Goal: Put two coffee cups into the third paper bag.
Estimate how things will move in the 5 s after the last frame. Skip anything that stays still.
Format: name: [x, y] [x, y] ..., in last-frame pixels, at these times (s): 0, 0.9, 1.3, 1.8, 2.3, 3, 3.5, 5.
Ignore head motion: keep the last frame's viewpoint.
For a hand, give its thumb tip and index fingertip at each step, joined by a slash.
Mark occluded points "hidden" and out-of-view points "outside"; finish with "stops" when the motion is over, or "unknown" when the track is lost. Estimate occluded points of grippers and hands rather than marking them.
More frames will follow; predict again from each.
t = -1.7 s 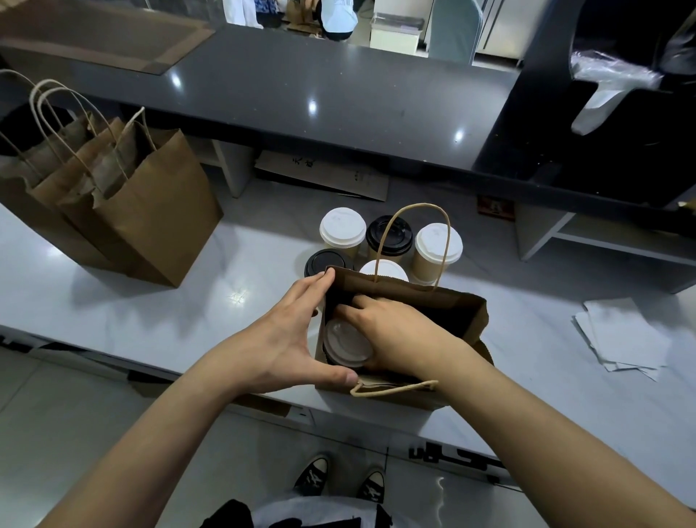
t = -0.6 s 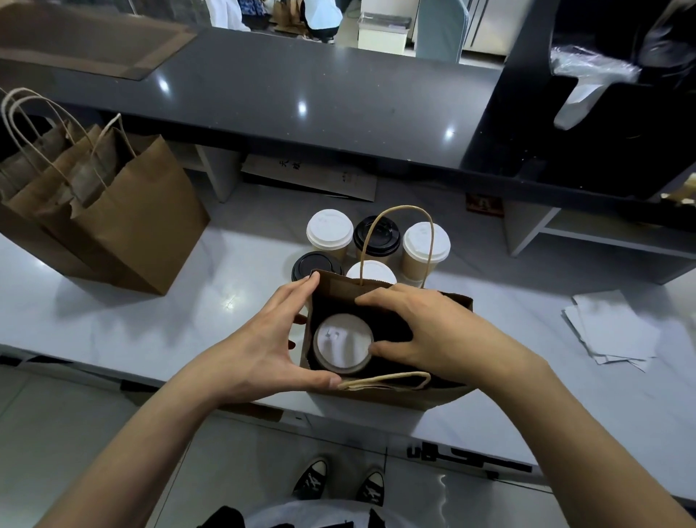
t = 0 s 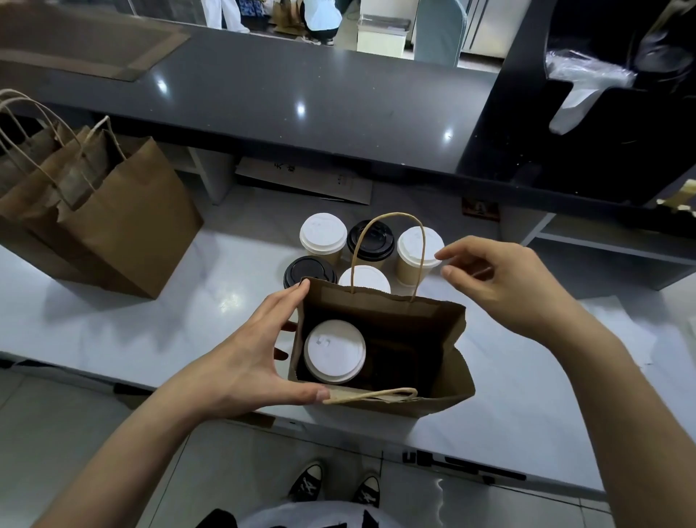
paper coffee cup with white lid: [419, 254] [414, 251] [418, 249] [453, 243] [511, 236] [423, 323] [403, 343] [396, 360]
left hand: [327, 399]/[313, 277] [328, 394]/[311, 277] [332, 388]/[328, 287] [342, 354]/[344, 300] [349, 386]/[343, 281] [345, 397]/[342, 279] [346, 401]/[341, 280] [341, 401]/[337, 283]
right hand: [444, 270]/[437, 258] [403, 269]/[422, 219] [412, 262]/[430, 220] [445, 262]/[479, 209] [510, 263]/[560, 195] [430, 368]/[416, 279] [403, 366]/[392, 297] [409, 347]/[391, 312]

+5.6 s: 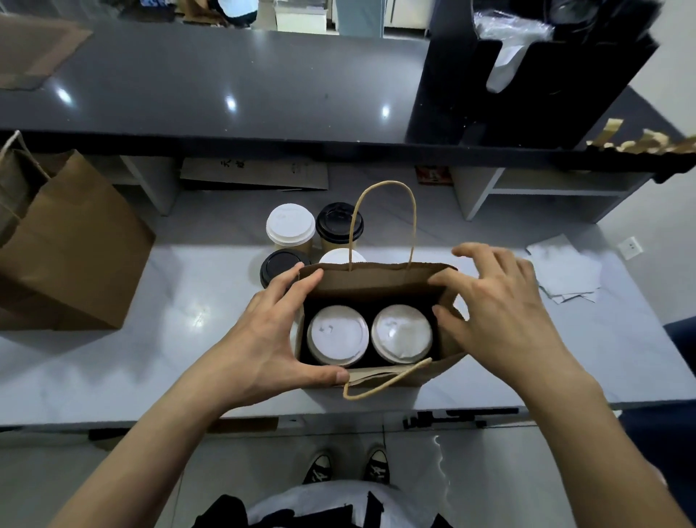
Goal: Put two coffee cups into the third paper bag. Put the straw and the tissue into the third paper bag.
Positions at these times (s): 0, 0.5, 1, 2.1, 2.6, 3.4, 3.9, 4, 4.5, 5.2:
brown paper bag with handles: [381, 327] [410, 338] [483, 328] [632, 234] [663, 220] outside stops
paper coffee cup with white lid: [338, 335] [364, 339] [422, 330] [537, 257] stops
paper coffee cup with white lid: [401, 334] [428, 349] [481, 345] [575, 260] stops
left hand: [347, 384]/[325, 268] [370, 392]/[365, 270] [439, 378]/[429, 262] [539, 288]/[502, 212] [550, 229]/[514, 207] [635, 47]/[636, 29] outside outside outside outside
right hand: [442, 316]/[437, 289] [490, 328]/[489, 285] [549, 327]/[548, 286] [610, 240]/[593, 216] [620, 222]/[605, 201] [675, 44]/[665, 35] outside outside outside outside

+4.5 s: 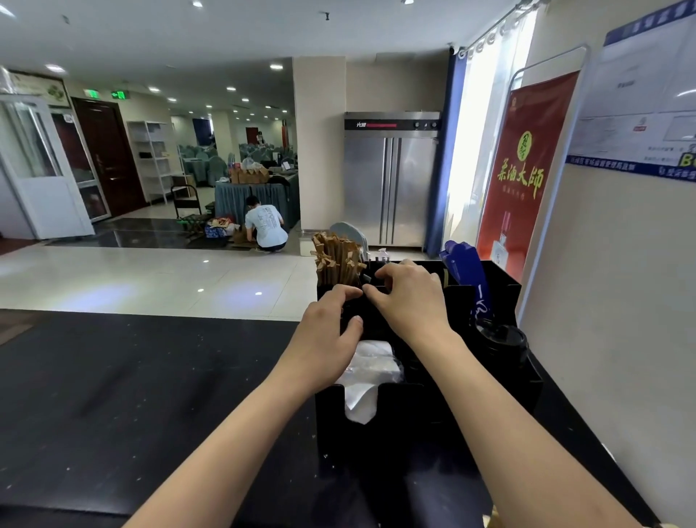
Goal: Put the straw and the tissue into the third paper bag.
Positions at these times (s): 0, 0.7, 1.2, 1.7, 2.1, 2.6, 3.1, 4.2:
wrapped black straws: hidden [369, 267] [388, 251] [379, 297] [369, 370] [336, 468] outside outside
left hand: [357, 313]/[361, 288] [358, 315]/[362, 293] [365, 296]/[368, 278] [381, 317]/[357, 259] [365, 384]/[364, 361] [345, 476]/[348, 467] outside outside
right hand: [365, 280]/[378, 269] [373, 265]/[374, 266] [395, 221]/[395, 219] [396, 242]/[394, 241] [391, 303]/[388, 303] [354, 411]/[363, 379] outside/[345, 516] outside

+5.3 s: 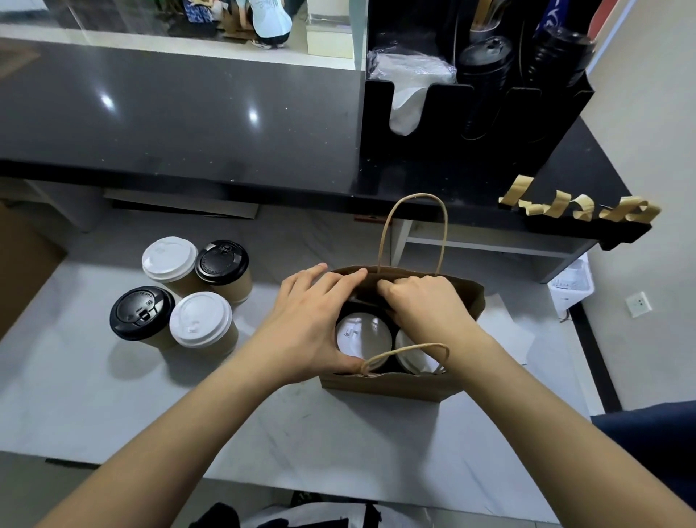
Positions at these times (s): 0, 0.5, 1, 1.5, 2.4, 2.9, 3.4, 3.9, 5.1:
brown paper bag with handles: [399, 335] [402, 334] [411, 333] [415, 333] stops
right hand: [393, 296]/[383, 285] [399, 291]/[396, 288] [474, 293]/[473, 295] [516, 310]/[511, 313] [475, 353]/[476, 343] [500, 353]/[496, 335] [493, 348]/[490, 358] [514, 341]/[514, 330] [489, 369]/[487, 357]

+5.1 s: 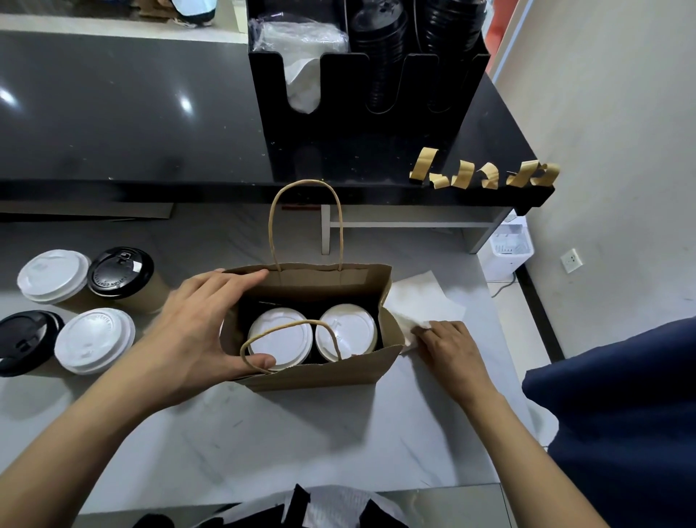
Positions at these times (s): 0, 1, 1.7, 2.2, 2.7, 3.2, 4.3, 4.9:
brown paper bag with handles: [315, 328] [314, 331] [317, 331] [316, 331] [309, 332] [309, 333] [309, 338] [310, 344]
white tissue: [422, 305] [419, 305] [413, 290] [325, 239] [291, 308] [266, 345] [257, 337] [257, 337]
left hand: [271, 364]/[263, 273] [270, 367]/[266, 276] [271, 372]/[270, 276] [275, 372]/[270, 271] [274, 369]/[265, 266] [273, 365]/[265, 266] [247, 375]/[233, 322] [250, 346]/[242, 320]
right hand: [424, 347]/[420, 335] [417, 340]/[414, 328] [431, 290]/[436, 279] [340, 281]/[352, 237] [311, 338]/[296, 338] [274, 313]/[273, 294] [383, 291]/[379, 313] [355, 342]/[368, 324]

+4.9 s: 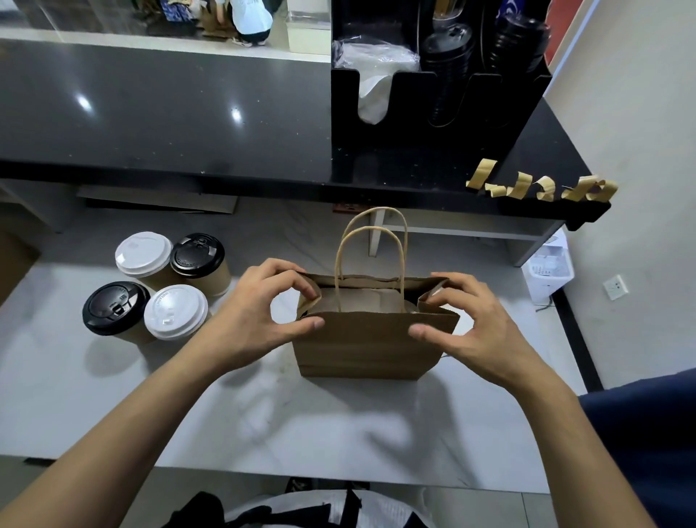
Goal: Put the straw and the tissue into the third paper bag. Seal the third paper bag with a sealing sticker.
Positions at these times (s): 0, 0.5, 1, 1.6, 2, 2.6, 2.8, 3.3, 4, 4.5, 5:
tan sealing sticker: [482, 173] [482, 173] [482, 173] [482, 173] [482, 173] [482, 173] [482, 173] [481, 172] [475, 147] [426, 158] [335, 160]
left hand: [323, 322]/[314, 300] [318, 336]/[307, 303] [311, 336]/[307, 296] [308, 317]/[299, 263] [314, 300]/[320, 276] [313, 300]/[321, 293] [313, 301]/[320, 293] [314, 300]/[321, 293] [314, 301]/[323, 291] [311, 302]/[323, 289] [305, 304]/[313, 290]
right hand: [415, 329]/[425, 315] [424, 324]/[428, 309] [422, 325]/[427, 311] [431, 319]/[429, 310] [433, 317]/[435, 308] [431, 315]/[437, 299] [435, 286]/[440, 276] [491, 176]/[493, 174] [477, 153]/[473, 155] [439, 154]/[441, 150] [338, 160]/[343, 160]

